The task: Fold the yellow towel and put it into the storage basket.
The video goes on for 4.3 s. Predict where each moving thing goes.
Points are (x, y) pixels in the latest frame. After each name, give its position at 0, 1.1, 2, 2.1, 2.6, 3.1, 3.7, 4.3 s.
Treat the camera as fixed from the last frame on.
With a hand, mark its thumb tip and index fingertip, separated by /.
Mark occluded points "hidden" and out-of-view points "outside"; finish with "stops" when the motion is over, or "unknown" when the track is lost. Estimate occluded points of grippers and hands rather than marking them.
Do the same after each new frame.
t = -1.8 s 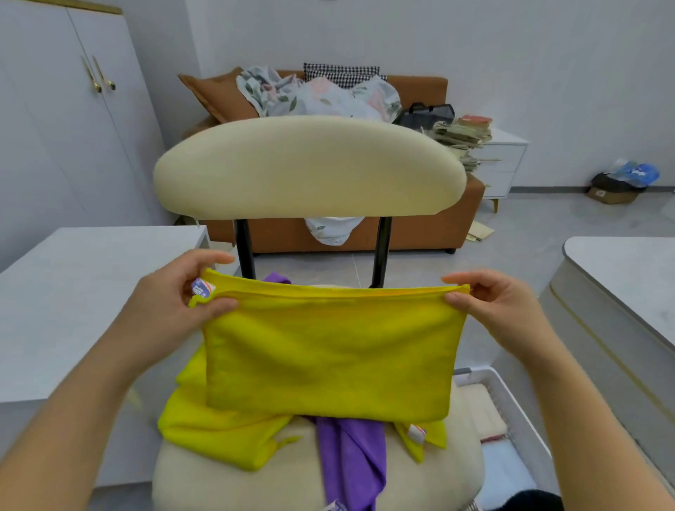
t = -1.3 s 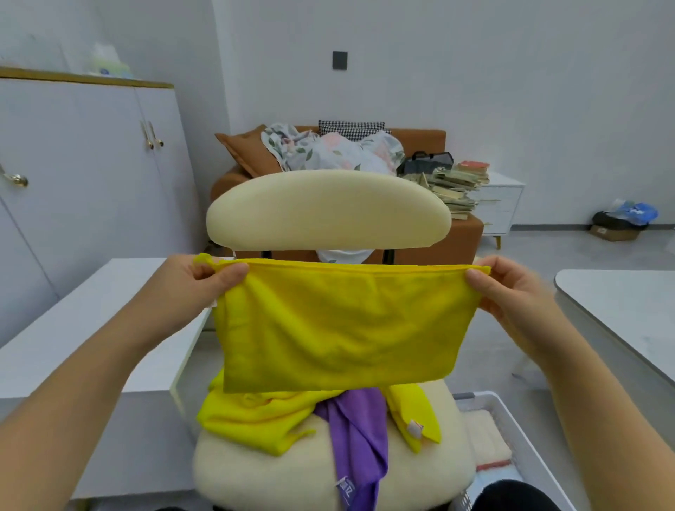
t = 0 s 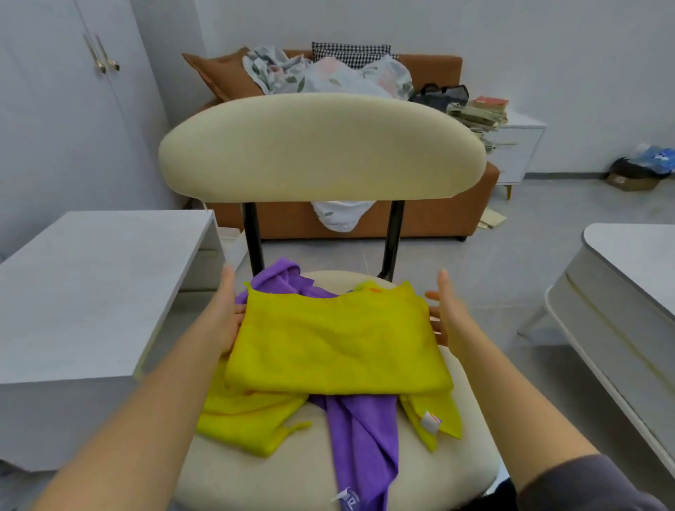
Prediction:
yellow towel: (335, 342) (332, 364) (338, 364) (339, 363) (339, 363) (334, 357) (329, 357) (350, 333)
left hand: (234, 261)/(269, 299) (250, 317)/(252, 311) (264, 301)/(259, 311) (261, 301)/(260, 316) (254, 295)/(250, 315) (291, 349)/(291, 375) (329, 405)/(324, 415) (322, 326)/(336, 291)
right hand: (437, 271)/(421, 294) (403, 315)/(408, 322) (424, 306)/(422, 310) (427, 306)/(424, 310) (425, 306)/(420, 313) (369, 285)/(358, 278) (331, 306)/(339, 304) (348, 255)/(341, 275)

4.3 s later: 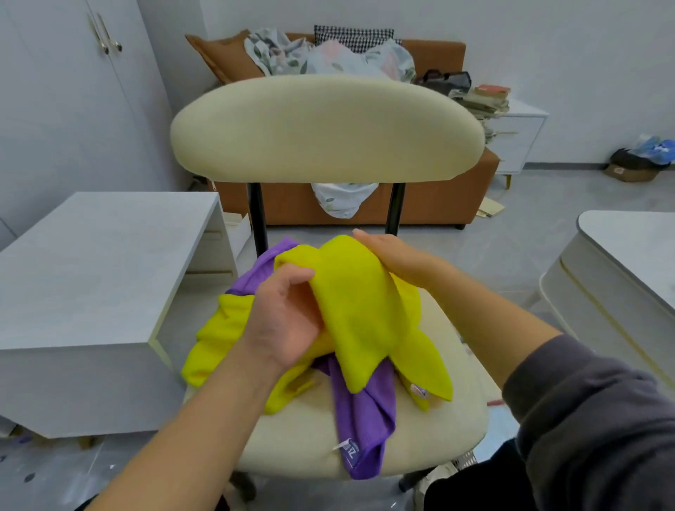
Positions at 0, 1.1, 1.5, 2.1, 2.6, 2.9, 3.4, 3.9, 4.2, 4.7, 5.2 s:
yellow towel: (353, 300) (332, 288) (340, 310) (467, 313) (441, 335) (442, 346) (465, 386) (462, 336) (436, 306) (387, 309) (345, 266)
left hand: (330, 286)/(342, 256) (244, 227)/(272, 223) (282, 235)/(295, 238) (337, 258)/(354, 206) (395, 307)/(404, 251) (412, 311)/(431, 272) (445, 335)/(460, 337) (363, 286)/(334, 290) (308, 224)/(303, 216) (237, 185)/(230, 193) (196, 191)/(198, 188)
right hand: (352, 230)/(344, 251) (440, 232)/(367, 233) (411, 251)/(397, 258) (397, 233)/(386, 244) (448, 230)/(422, 248) (466, 231)/(432, 251) (481, 263)/(446, 285) (471, 254)/(424, 257) (467, 248)/(419, 234) (477, 277)/(475, 282) (514, 231)/(492, 228)

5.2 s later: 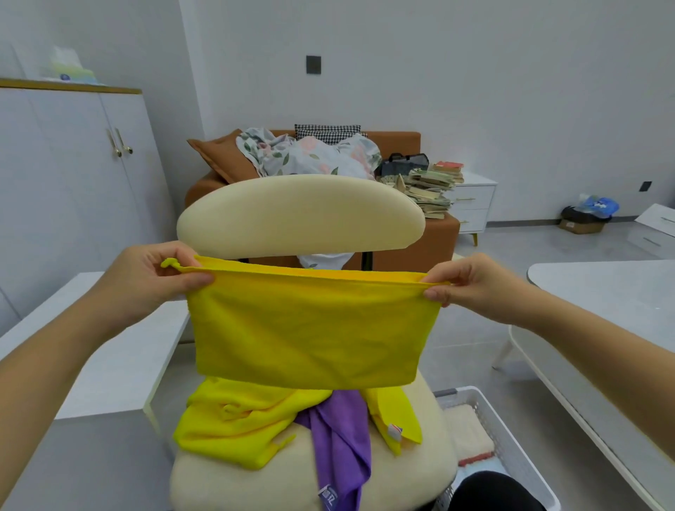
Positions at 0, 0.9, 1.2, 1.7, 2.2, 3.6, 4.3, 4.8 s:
yellow towel: (308, 325) (330, 397) (325, 404) (324, 406) (324, 402) (320, 399) (365, 397) (378, 408)
left hand: (207, 281)/(204, 275) (230, 343)/(235, 349) (244, 347)/(239, 373) (238, 358)/(242, 376) (227, 366)/(218, 375) (270, 395)/(262, 409) (349, 389)/(349, 394) (340, 384)/(333, 395)
right hand: (426, 293)/(414, 291) (403, 318)/(403, 334) (388, 339)/(384, 352) (390, 351)/(389, 359) (410, 340)/(395, 357) (352, 429)/(344, 395) (385, 383)/(388, 379) (413, 389)/(415, 395)

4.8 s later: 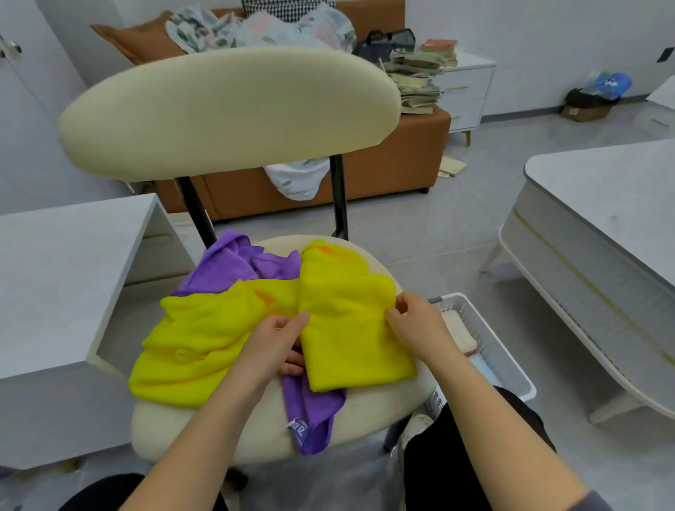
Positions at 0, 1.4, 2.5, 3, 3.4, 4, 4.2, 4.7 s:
yellow towel: (351, 332) (265, 335) (272, 334) (266, 329) (257, 318) (250, 311) stops
left hand: (305, 312)/(300, 323) (210, 301)/(195, 314) (262, 279)/(249, 255) (260, 328)/(266, 295) (305, 355)/(295, 353) (275, 329)/(281, 330) (269, 325)/(268, 326) (290, 331)/(282, 335)
right hand: (390, 308)/(392, 314) (294, 300)/(305, 308) (289, 289)/(285, 290) (301, 305)/(296, 299) (319, 333)/(299, 306) (300, 335)/(296, 328) (296, 335)/(297, 331) (298, 335)/(304, 338)

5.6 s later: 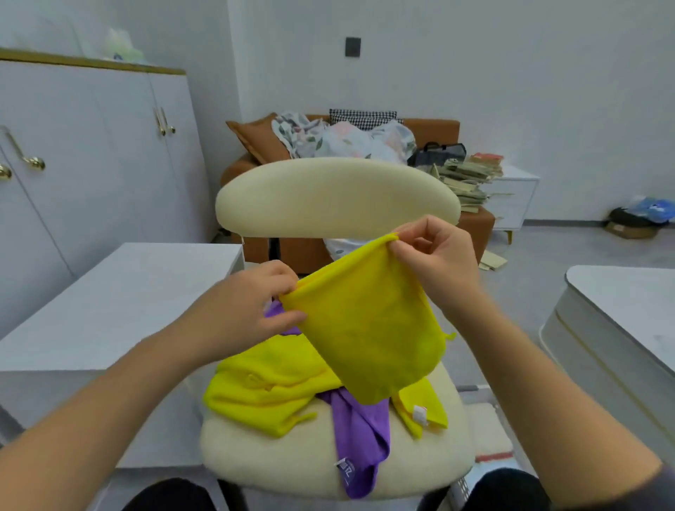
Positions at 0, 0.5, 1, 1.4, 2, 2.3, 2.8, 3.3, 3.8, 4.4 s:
yellow towel: (367, 318) (355, 361) (338, 370) (338, 371) (336, 362) (337, 340) (353, 290) (351, 291) (342, 293) (346, 285)
left hand: (312, 314)/(298, 303) (303, 280)/(302, 264) (302, 302)/(299, 316) (342, 385)/(334, 359) (351, 417)/(353, 397) (335, 337)/(342, 331) (347, 272)/(344, 264) (346, 280)/(343, 290) (342, 275)/(339, 280) (347, 263)/(343, 258)
right hand: (386, 245)/(397, 245) (396, 270)/(398, 274) (370, 314)/(373, 314) (369, 311)/(370, 316) (405, 389)/(382, 373) (364, 351)/(360, 312) (359, 253)/(352, 254) (354, 265)/(356, 262) (357, 261)/(357, 254) (354, 266)/(359, 272)

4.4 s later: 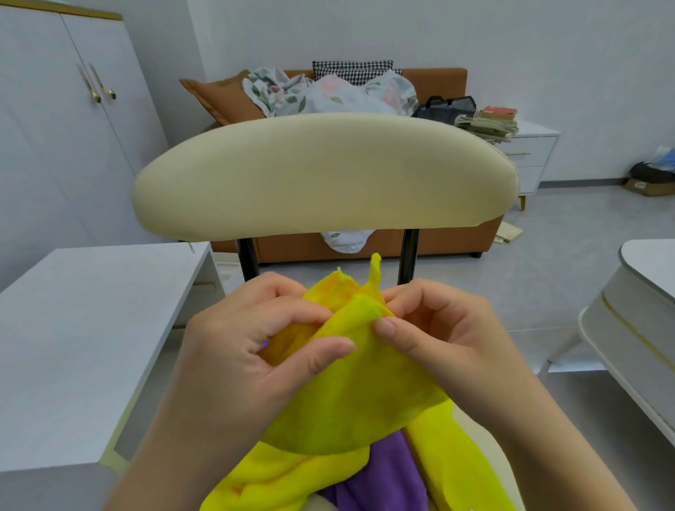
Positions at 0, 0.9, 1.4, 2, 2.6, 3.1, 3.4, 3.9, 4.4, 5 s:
yellow towel: (353, 374) (349, 356) (353, 346) (347, 365) (360, 434) (379, 443) (383, 453) (335, 454) (392, 432) (392, 395)
left hand: (354, 334)/(345, 311) (295, 300)/(330, 291) (192, 324)/(175, 308) (89, 349)/(194, 306) (355, 289)/(338, 307) (305, 331)/(389, 336) (295, 466)/(289, 293) (327, 346)/(335, 328) (235, 486)/(267, 417) (258, 371)/(268, 390)
right hand: (367, 327)/(378, 332) (394, 292)/(403, 292) (550, 239)/(548, 239) (528, 255)/(504, 258) (361, 297)/(346, 295) (378, 353)/(364, 320) (440, 323)/(424, 302) (430, 423)/(402, 271) (455, 263)/(456, 289) (461, 254)/(457, 276)

